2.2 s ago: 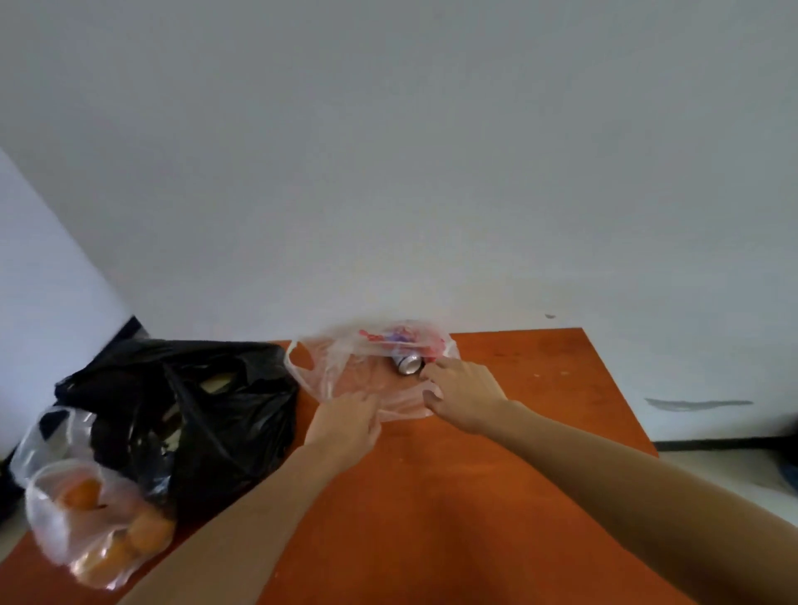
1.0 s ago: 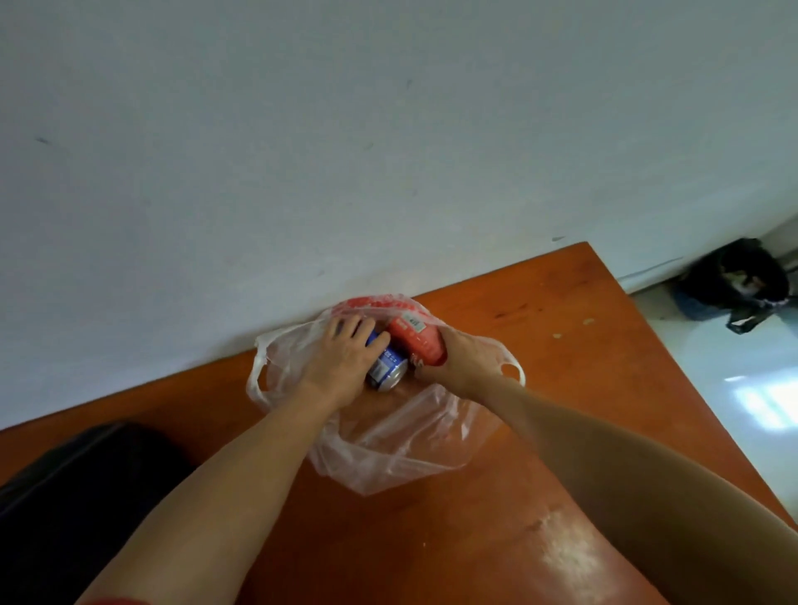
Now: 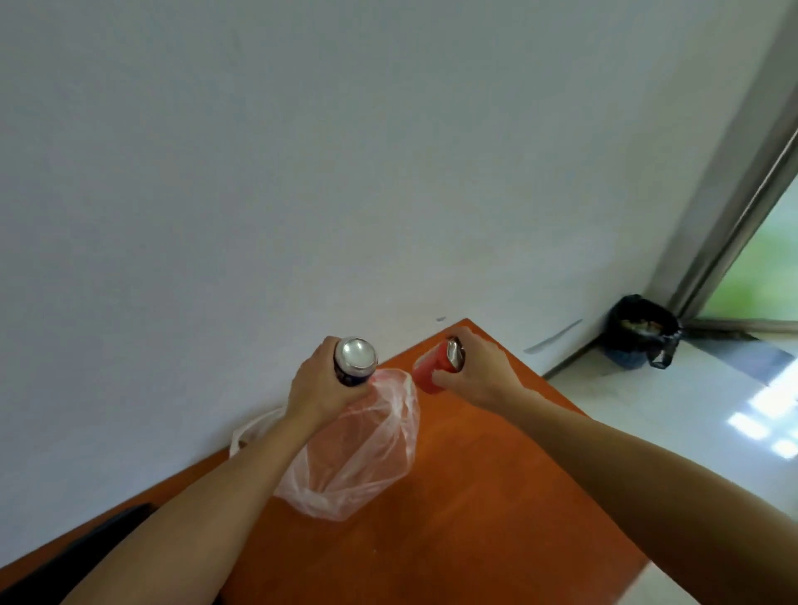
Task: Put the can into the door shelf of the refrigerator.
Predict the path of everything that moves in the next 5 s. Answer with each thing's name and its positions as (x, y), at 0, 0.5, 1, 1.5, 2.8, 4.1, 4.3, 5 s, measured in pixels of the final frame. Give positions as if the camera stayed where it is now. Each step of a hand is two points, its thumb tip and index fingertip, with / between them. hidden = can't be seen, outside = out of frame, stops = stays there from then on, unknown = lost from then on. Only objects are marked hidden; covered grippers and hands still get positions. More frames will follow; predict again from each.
blue soda can: (354, 362) (757, 494) outside hidden hidden hidden hidden hidden
red cola can: (438, 364) outside hidden hidden hidden hidden hidden hidden
left hand: (376, 385)/(352, 353) outside/(763, 489) outside unknown
right hand: (431, 376)/(445, 338) outside unknown

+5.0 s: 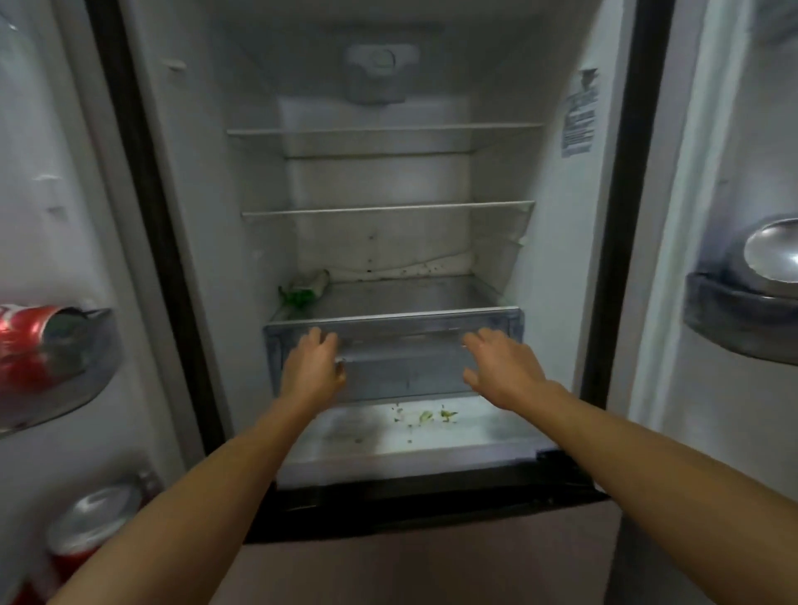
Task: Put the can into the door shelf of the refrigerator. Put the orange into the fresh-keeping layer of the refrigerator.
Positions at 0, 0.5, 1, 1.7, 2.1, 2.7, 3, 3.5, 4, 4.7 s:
clear plastic crisper drawer: (397, 359) (395, 354) (402, 373) (422, 428) (443, 440) hidden hidden hidden hidden hidden
left hand: (337, 365)/(330, 349) (340, 338)/(352, 308) (334, 349)/(348, 323) (326, 422)/(338, 369) outside unknown
right hand: (466, 367)/(465, 341) (449, 331)/(439, 307) (462, 337)/(449, 325) (479, 385)/(472, 360) (322, 513)/(319, 490) unknown

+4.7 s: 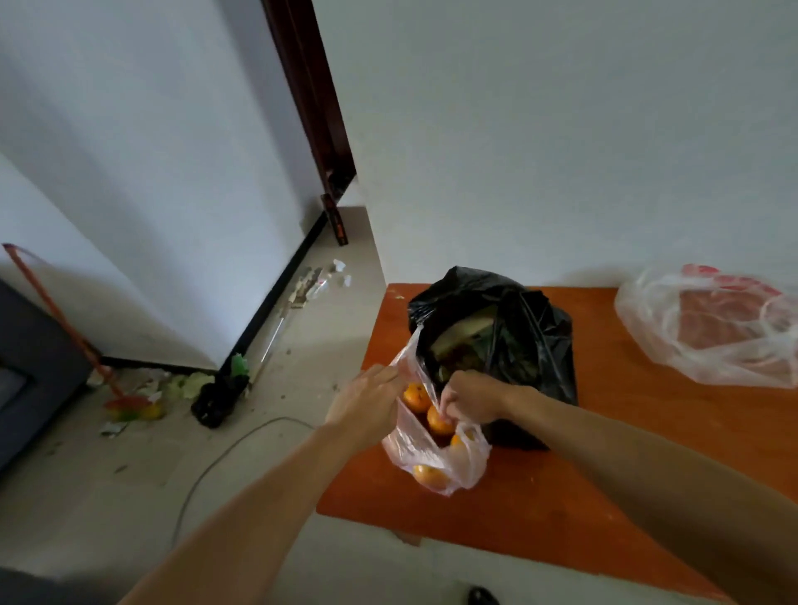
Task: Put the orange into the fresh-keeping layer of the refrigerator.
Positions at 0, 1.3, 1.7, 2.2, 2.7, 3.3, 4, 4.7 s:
clear plastic bag of oranges: (433, 430) (417, 436) (414, 438) (417, 444) (408, 440) (395, 450) hidden hidden
bright orange: hidden (422, 452) (423, 467) (448, 498) (455, 504) (479, 500) hidden hidden
dull orange: hidden (403, 434) (403, 434) (408, 451) (389, 455) (418, 404) outside hidden
left hand: (384, 397)/(409, 385) (346, 452)/(366, 449) (393, 425)/(405, 422) (397, 436)/(427, 441) (385, 437)/(411, 440) (413, 428)/(436, 392) outside unknown
right hand: (451, 410)/(454, 423) (426, 466)/(439, 476) (415, 468)/(440, 468) (425, 507)/(468, 481) (429, 509)/(466, 482) (443, 496)/(484, 477) unknown

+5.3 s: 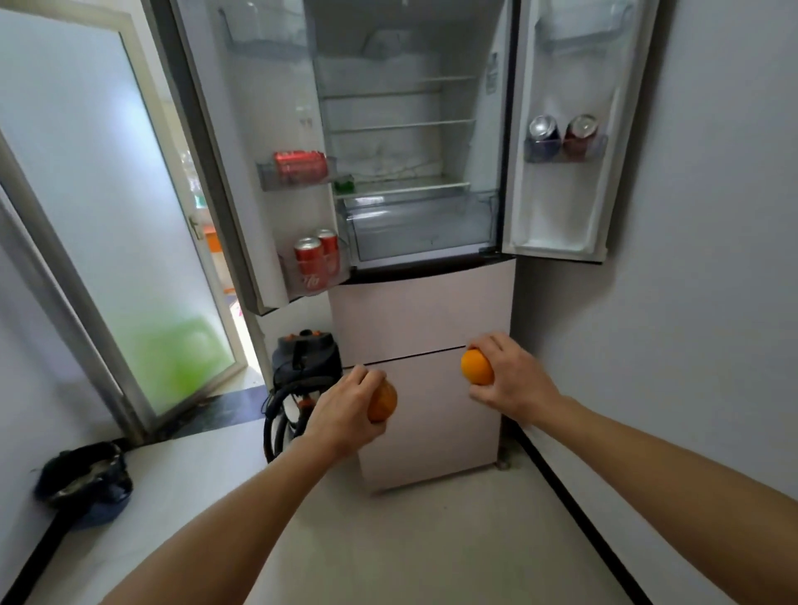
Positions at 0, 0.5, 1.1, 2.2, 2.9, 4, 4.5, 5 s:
bright orange: (476, 365) (457, 223) (433, 171) (420, 215) (435, 198) hidden hidden hidden
dull orange: (382, 400) (393, 222) (403, 181) (383, 225) (408, 198) hidden hidden hidden
left hand: (391, 421)/(385, 375) (398, 235)/(392, 210) (407, 193)/(403, 173) (396, 221)/(386, 221) (404, 190)/(395, 186) outside unknown
right hand: (465, 392)/(468, 350) (447, 236)/(452, 209) (431, 183)/(431, 166) (423, 216)/(431, 213) (432, 171)/(432, 166) outside unknown

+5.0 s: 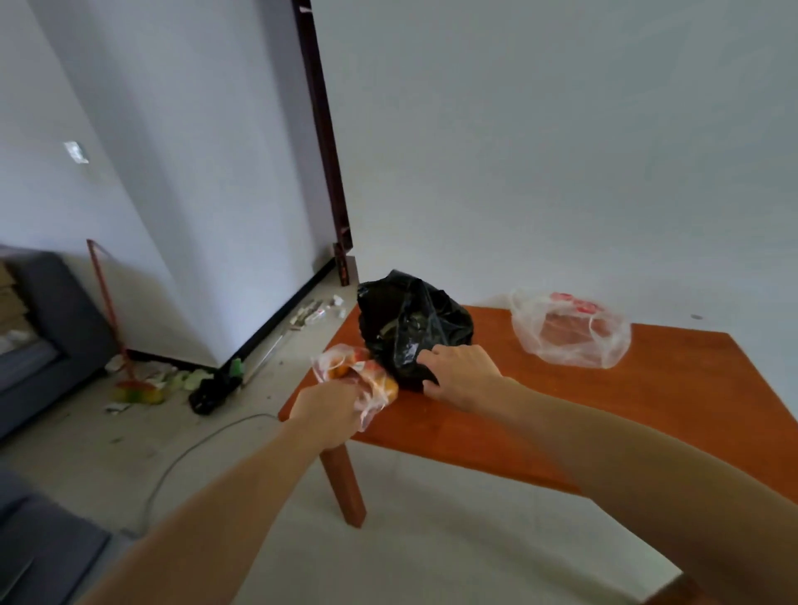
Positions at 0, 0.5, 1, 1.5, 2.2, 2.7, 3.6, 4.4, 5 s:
clear plastic bag of oranges: (358, 380) (358, 380) (353, 384) (361, 384) (344, 366) (345, 369) (344, 375) (328, 353) (328, 353)
deep-colored orange: hidden hidden hidden hidden (335, 359) (335, 363) (335, 371) (345, 342) (378, 448)
bright orange: (385, 390) (385, 390) (386, 389) (386, 388) (364, 373) (360, 363) (363, 399) (380, 377) (390, 549)
left hand: (359, 401)/(356, 395) (299, 363)/(303, 358) (332, 366)/(339, 366) (355, 367)/(377, 355) (333, 350)/(344, 347) (318, 347)/(332, 358) (336, 367)/(343, 373) (339, 352)/(353, 336) (364, 449)/(392, 443)
right hand: (421, 375)/(418, 352) (353, 346)/(362, 341) (351, 374)/(353, 371) (375, 391)/(384, 379) (342, 361)/(371, 356) (341, 362)/(363, 344) (341, 393)/(366, 379) (355, 363)/(377, 360) (352, 521)/(396, 521)

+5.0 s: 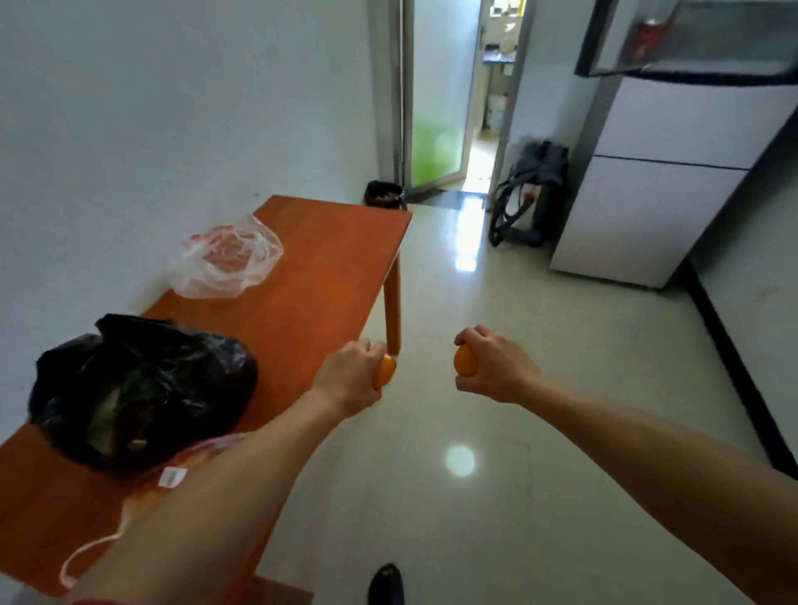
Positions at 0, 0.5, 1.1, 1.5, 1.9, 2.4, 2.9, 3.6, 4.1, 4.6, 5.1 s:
deep-colored orange: (384, 369) (549, 247) (670, 150) (699, 85) (729, 17) outside (727, 19) (714, 38) stops
bright orange: (465, 361) (619, 254) (734, 163) (756, 95) (772, 36) outside (763, 19) (746, 34) (754, 34) stops
left hand: (380, 387)/(383, 351) (537, 250)/(550, 232) (661, 154)/(674, 138) (688, 92)/(702, 76) (718, 26)/(732, 6) outside (719, 24)/(729, 14) (706, 41)/(722, 29) (720, 20)/(723, 15) outside (670, 89)/(662, 88)
right hand: (455, 381)/(457, 341) (604, 264)/(614, 236) (723, 171)/(735, 152) (741, 105)/(756, 82) (759, 46)/(773, 26) outside (756, 25)/(759, 20) (751, 33)/(748, 30) (762, 12)/(763, 8) outside (689, 69)/(680, 66)

